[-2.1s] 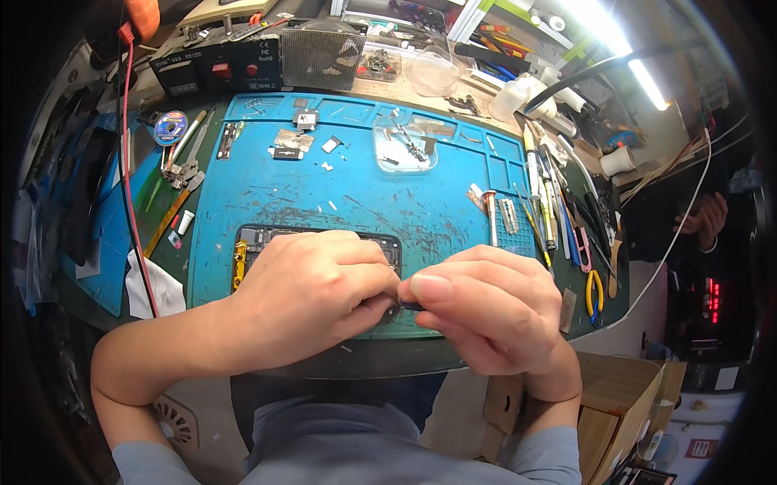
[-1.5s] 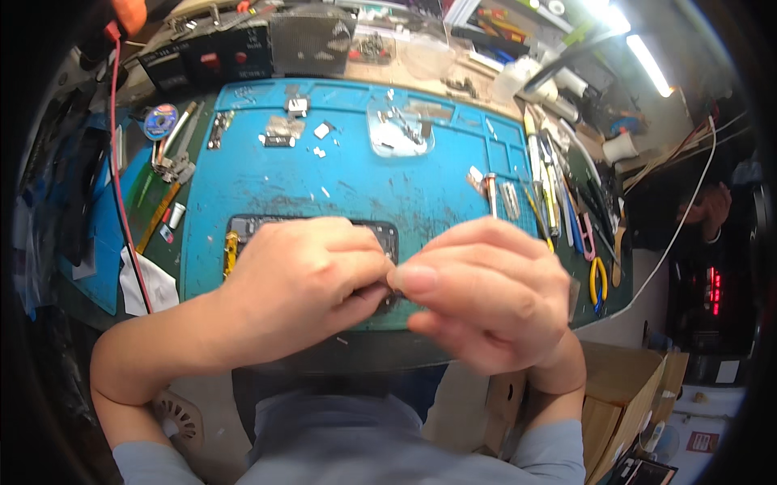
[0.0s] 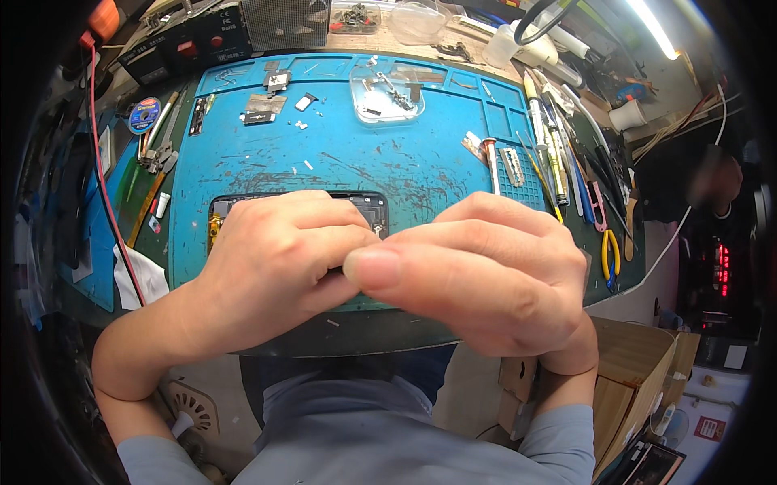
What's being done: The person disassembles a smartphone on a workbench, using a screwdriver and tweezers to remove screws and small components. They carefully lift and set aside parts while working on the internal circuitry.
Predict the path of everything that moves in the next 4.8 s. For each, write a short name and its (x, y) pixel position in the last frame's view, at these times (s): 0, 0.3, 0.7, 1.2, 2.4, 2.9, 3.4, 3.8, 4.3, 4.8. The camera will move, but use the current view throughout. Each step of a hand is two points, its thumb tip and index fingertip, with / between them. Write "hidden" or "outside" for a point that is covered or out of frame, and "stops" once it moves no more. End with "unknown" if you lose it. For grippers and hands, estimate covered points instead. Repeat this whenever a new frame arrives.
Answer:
blue precision screwdriver: hidden hidden hidden hidden hidden (413, 266) (409, 265) (427, 259) (419, 258) (449, 235)
right hand: (386, 289)/(348, 264) (385, 301)/(347, 274) (389, 297)/(352, 267) (381, 302)/(351, 270) (382, 304)/(343, 285) (389, 282)/(363, 220) (391, 283)/(362, 218) (392, 283)/(364, 214) (398, 279)/(364, 209) (421, 256)/(424, 140)

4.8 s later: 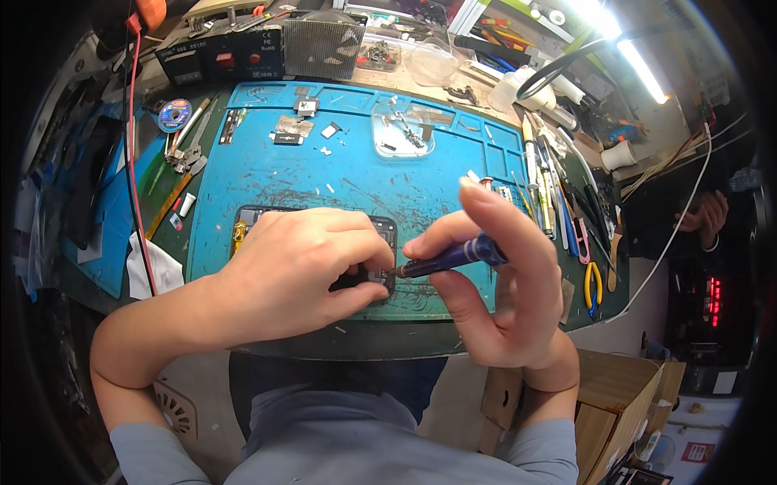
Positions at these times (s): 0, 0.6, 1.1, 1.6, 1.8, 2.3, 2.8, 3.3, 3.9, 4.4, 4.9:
opened black smartphone: (314, 250) (313, 252) (313, 252) (313, 252) (313, 252) (313, 252) (313, 252) (325, 249) (323, 251) (298, 247) (344, 256)
blue precision screwdriver: (452, 257) (539, 209) (542, 203) (545, 199) (550, 195) (542, 191) (520, 171) (513, 197) (513, 221) stops
silver precision screwdriver: (487, 184) (487, 184) (487, 184) (487, 184) (487, 184) (487, 184) (487, 184) (487, 184) (487, 184) (487, 184) (480, 201)
left hand: (375, 286)/(370, 274) (311, 164)/(318, 149) (321, 164)/(332, 152) (316, 163)/(329, 151) (319, 161)/(321, 149) (322, 148)/(317, 142) (300, 126)/(314, 117) (326, 299)/(354, 201) (301, 298)/(328, 196) (300, 204)/(296, 210) (314, 285)/(336, 273)
right hand: (427, 274)/(444, 182) (518, 221)/(604, 129) (497, 209)/(553, 131) (503, 200)/(552, 125) (508, 195)/(558, 124) (508, 192)/(554, 120) (501, 179)/(520, 135) (497, 198)/(510, 182) (547, 198)/(550, 186) (526, 204)/(531, 197) (488, 204)/(493, 158)

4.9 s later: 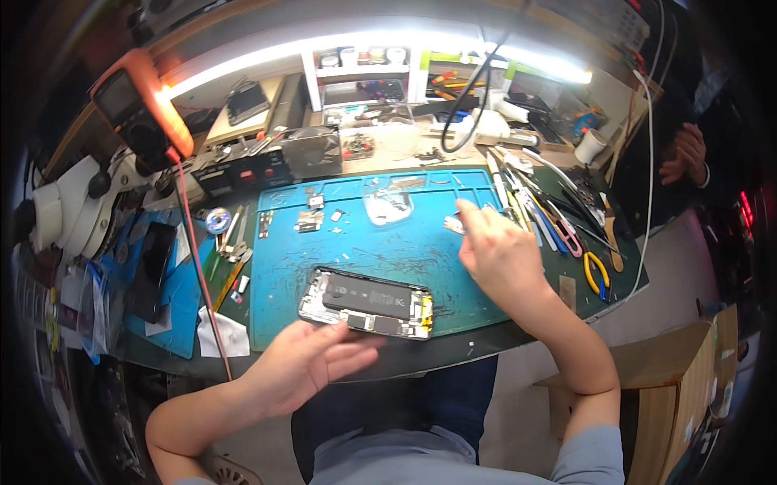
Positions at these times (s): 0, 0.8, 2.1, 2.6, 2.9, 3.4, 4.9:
opened black smartphone: (365, 304) (376, 310) hidden (363, 321) (363, 321) (370, 321) (362, 312)
silver precision screwdriver: (466, 253) (448, 257) (358, 305) (356, 305) (354, 309) (348, 309) (350, 302)
left hand: (345, 326)/(363, 319) (317, 346)/(307, 317) unknown
right hand: (472, 237)/(462, 200) (457, 263)/(447, 251) (376, 314)/(362, 297) (373, 315)/(362, 296) (362, 318)/(364, 303) (367, 325)/(369, 315) (355, 321)/(358, 295)

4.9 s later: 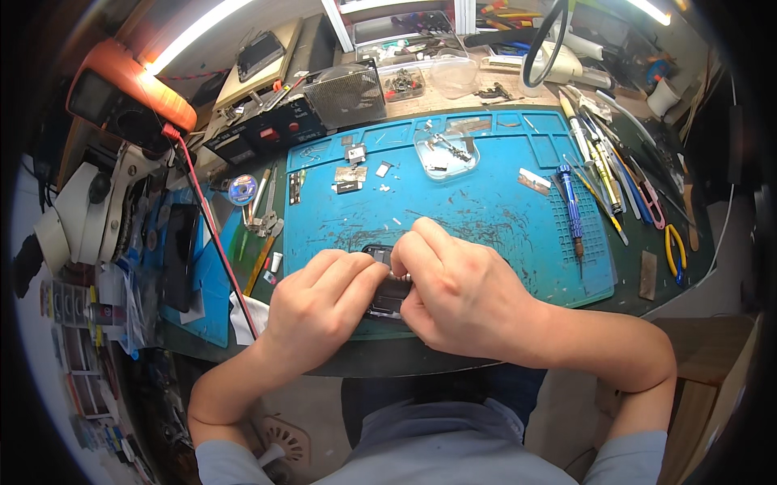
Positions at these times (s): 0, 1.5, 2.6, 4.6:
left hand: (364, 290)/(377, 265) (356, 317)/(352, 239) (357, 321)/(346, 237) unknown
right hand: (410, 299)/(415, 270) (409, 281)/(415, 275) (394, 285)/(417, 274) (398, 283)/(410, 272)

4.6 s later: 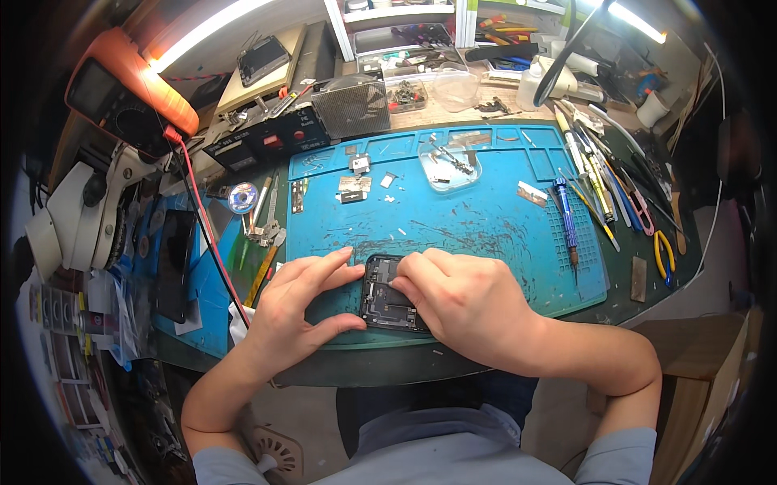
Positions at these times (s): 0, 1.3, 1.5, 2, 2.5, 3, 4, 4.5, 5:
silver precision screwdriver: (393, 285) (396, 283) (395, 285) (394, 283) (395, 284) (396, 284) (394, 294) (428, 245) (425, 264)
right hand: (402, 293)/(414, 282) (420, 298)/(424, 288) (419, 299)/(424, 288) (397, 297)/(418, 288) (404, 298)/(420, 289) (415, 295)/(423, 288) (403, 310)/(421, 300) (423, 256)/(444, 247) (423, 274)/(431, 264)

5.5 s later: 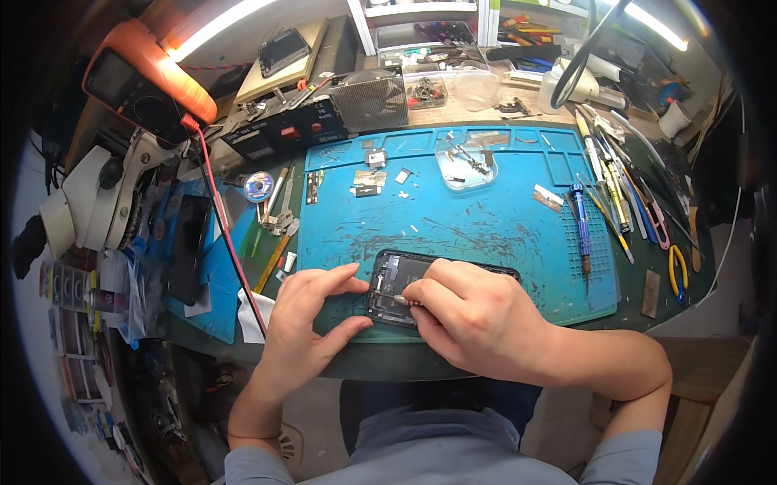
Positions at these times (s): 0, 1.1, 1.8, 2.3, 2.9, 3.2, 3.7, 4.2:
right hand: (424, 313)/(433, 309) (429, 317)/(432, 307) (419, 317)/(428, 316) (406, 320)/(413, 311) (412, 315)/(419, 309) (423, 309)/(428, 303) (417, 306)/(433, 303) (420, 311)/(426, 306)

